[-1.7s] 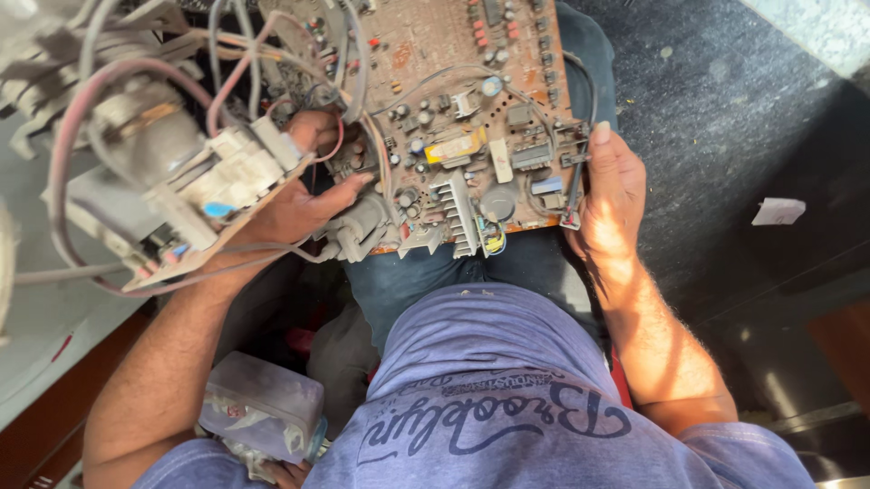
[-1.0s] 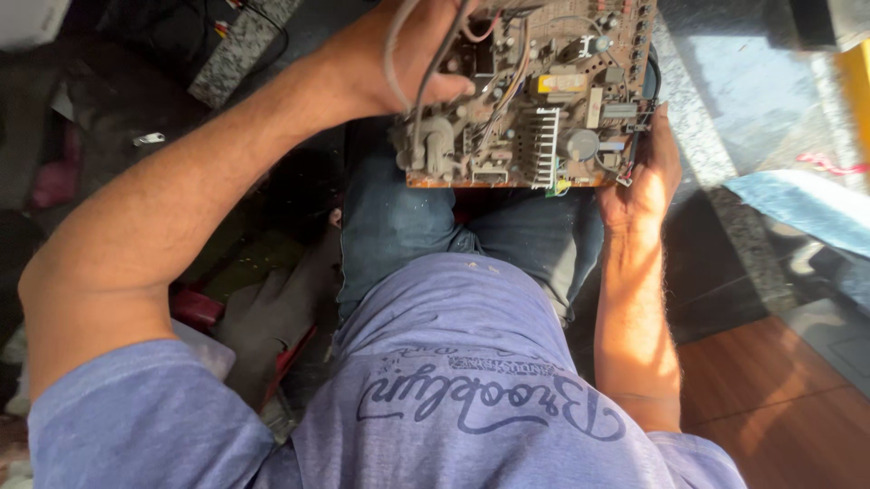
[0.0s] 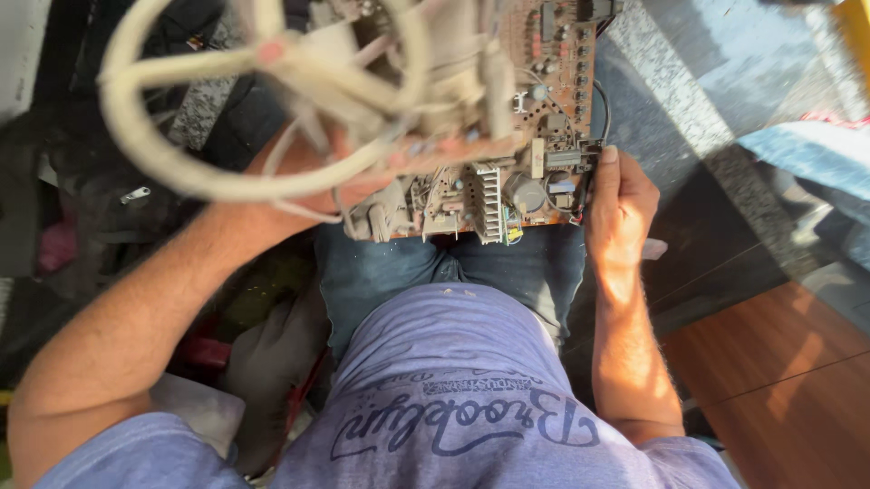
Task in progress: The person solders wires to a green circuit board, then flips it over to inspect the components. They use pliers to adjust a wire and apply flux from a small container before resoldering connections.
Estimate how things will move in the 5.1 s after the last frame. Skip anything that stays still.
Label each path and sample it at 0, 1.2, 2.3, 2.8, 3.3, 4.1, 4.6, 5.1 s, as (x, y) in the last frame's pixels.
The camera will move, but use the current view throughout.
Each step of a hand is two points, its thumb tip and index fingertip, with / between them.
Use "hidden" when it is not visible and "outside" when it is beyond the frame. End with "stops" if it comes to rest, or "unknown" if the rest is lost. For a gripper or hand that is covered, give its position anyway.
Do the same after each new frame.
large circuit board with green underside: (483, 115) (409, 69) (468, 74) (459, 74) stops
red-handled tweezers: hidden outside (637, 124) (523, 123) (515, 126) stops
left hand: (390, 168)/(390, 104) (370, 156)/(361, 85) (397, 165)/(381, 105) (395, 171)/(381, 107) (399, 172)/(383, 108) (400, 168)/(390, 106) stops
right hand: (606, 152)/(582, 173) outside (593, 137)/(606, 107) (492, 145)/(501, 116) (483, 148)/(487, 114) (484, 148)/(483, 115) stops

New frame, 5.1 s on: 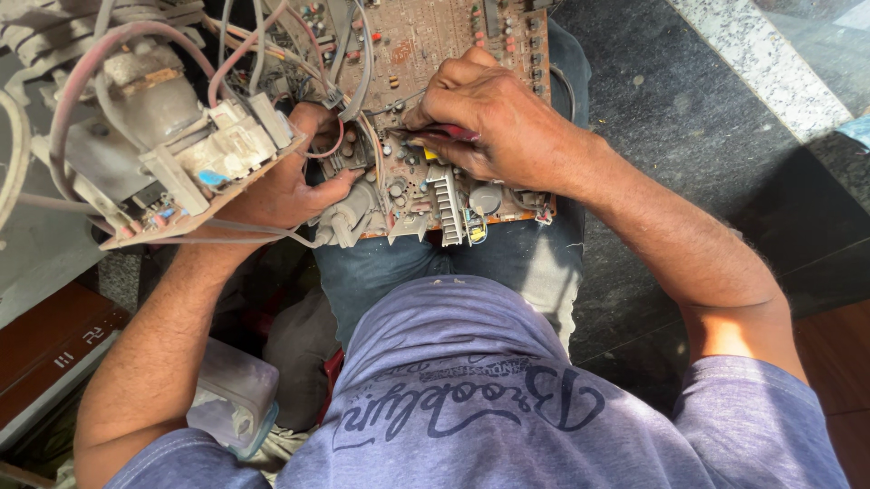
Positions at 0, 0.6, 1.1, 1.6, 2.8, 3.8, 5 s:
large circuit board with green underside: (405, 82) (409, 82) (409, 84) (410, 84) (408, 84) (411, 138) (415, 132)
red-handled tweezers: (451, 133) (460, 132) (460, 131) (459, 141) (458, 137) (536, 218) (444, 248)
left hand: (355, 176)/(331, 117) (356, 174)/(331, 119) (358, 176)/(331, 131) (354, 175)/(332, 136) (352, 179)/(332, 127) (347, 179)/(330, 133) (347, 182)/(325, 142)
right hand: (426, 155)/(416, 125) (434, 153)/(426, 126) (436, 152)/(432, 121) (433, 158)/(424, 129) (433, 156)/(428, 126) (492, 210)/(504, 201) (428, 239)/(432, 228)

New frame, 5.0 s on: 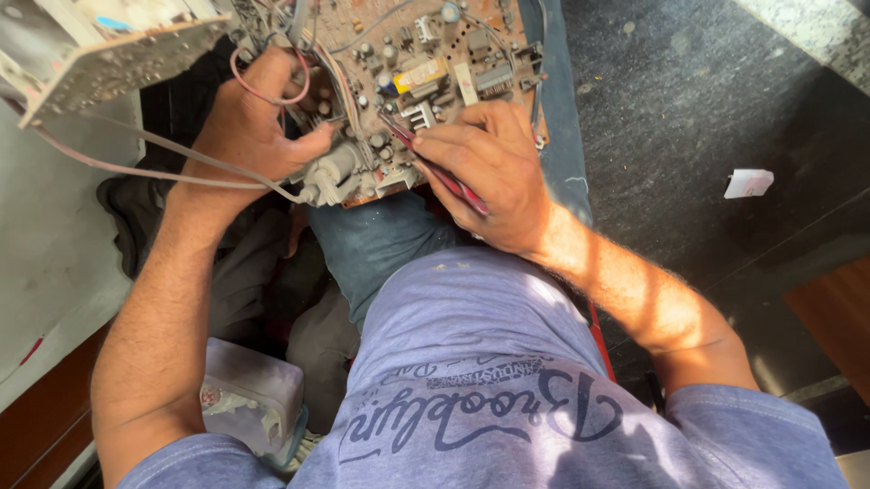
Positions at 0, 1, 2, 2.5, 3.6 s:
large circuit board with green underside: (394, 61) (388, 28) (301, 37) (352, 22) (383, 22)
red-handled tweezers: (438, 168) (507, 122) (349, 89) (358, 60) hidden
left hand: (333, 128)/(302, 81) (339, 129)/(308, 77) (219, 60)/(198, 37) (303, 21)/(297, 42) (327, 19)/(319, 29)
right hand: (421, 165)/(420, 143) (472, 119)/(485, 97) (355, 134)/(320, 66) (369, 102)/(313, 20) (368, 95)/(328, 39)

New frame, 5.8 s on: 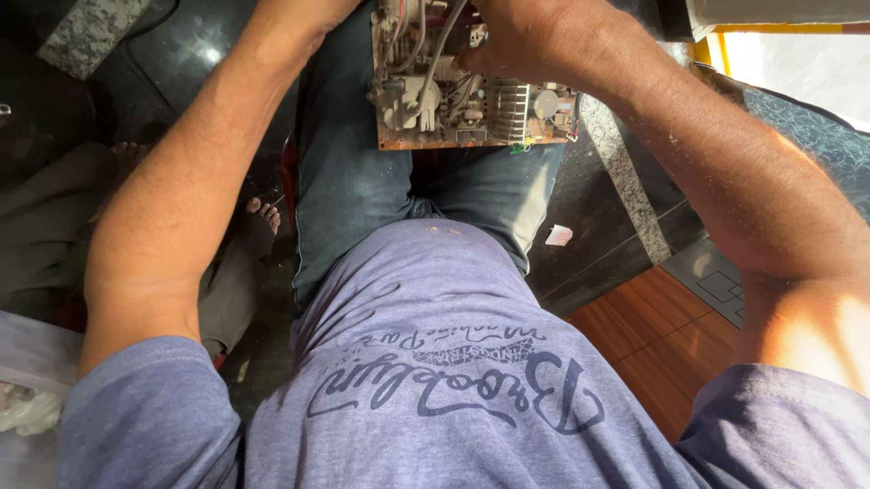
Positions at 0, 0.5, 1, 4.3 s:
large circuit board with green underside: (473, 48) (471, 60) (458, 72) outside
right hand: (461, 64)/(466, 16) (470, 65)/(471, 25) (431, 58)/(428, 24) (513, 165)/(540, 126)

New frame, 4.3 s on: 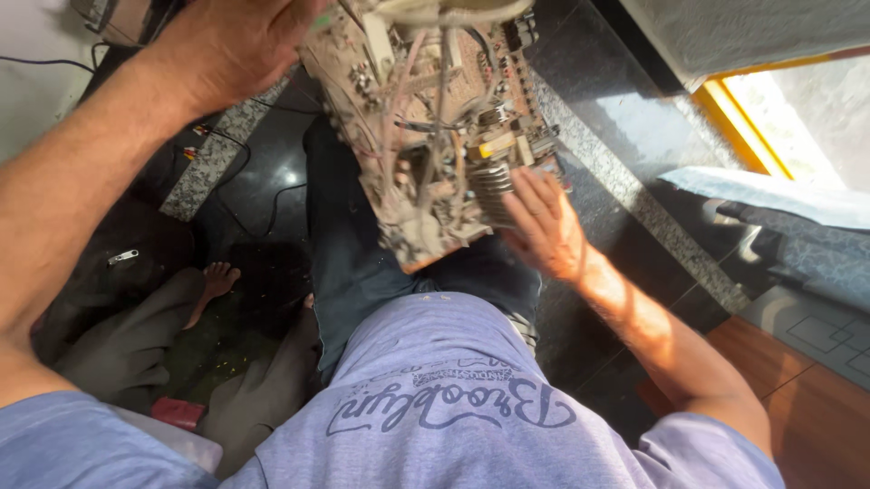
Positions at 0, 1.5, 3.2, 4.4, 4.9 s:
large circuit board with green underside: (428, 115) (406, 160) (398, 129) (376, 138) (373, 145)
left hand: (293, 37)/outside (286, 132)/(270, 95) (401, 44)/(396, 25) outside outside
right hand: (503, 227)/(506, 193) (539, 184)/(519, 144) (527, 132)/(515, 108) (519, 147)/(508, 122) (544, 7)/outside

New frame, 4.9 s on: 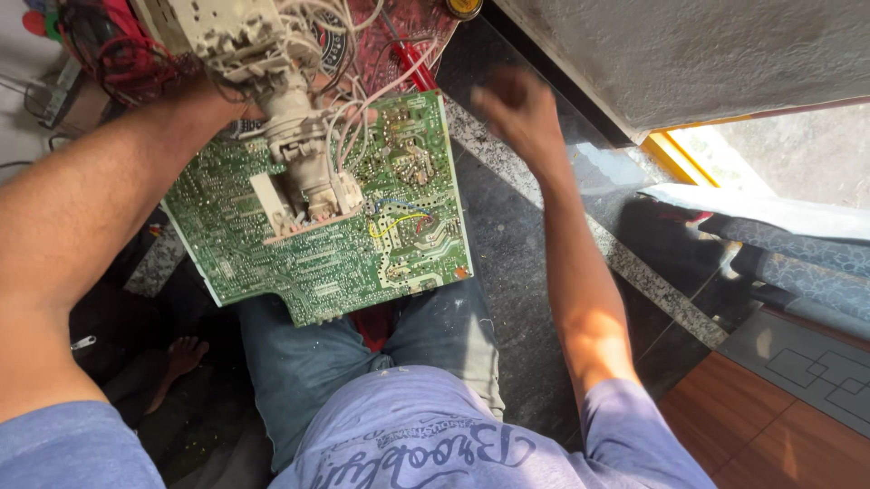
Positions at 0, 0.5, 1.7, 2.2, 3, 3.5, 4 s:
red-handled tweezers: hidden hidden hidden hidden (501, 293) (503, 311) (470, 293)
small round yellow flux tin: (464, 7) outside (393, 275) (397, 254) (405, 263) (418, 269) (414, 263)
left hand: (329, 74)/(326, 66) (280, 104)/(280, 99) (368, 248)/(411, 254) (373, 218)/(412, 235) (381, 226)/(419, 247) (394, 232)/(431, 250) (379, 223)/(429, 248)
right hand: (467, 95)/(492, 69) outside unknown

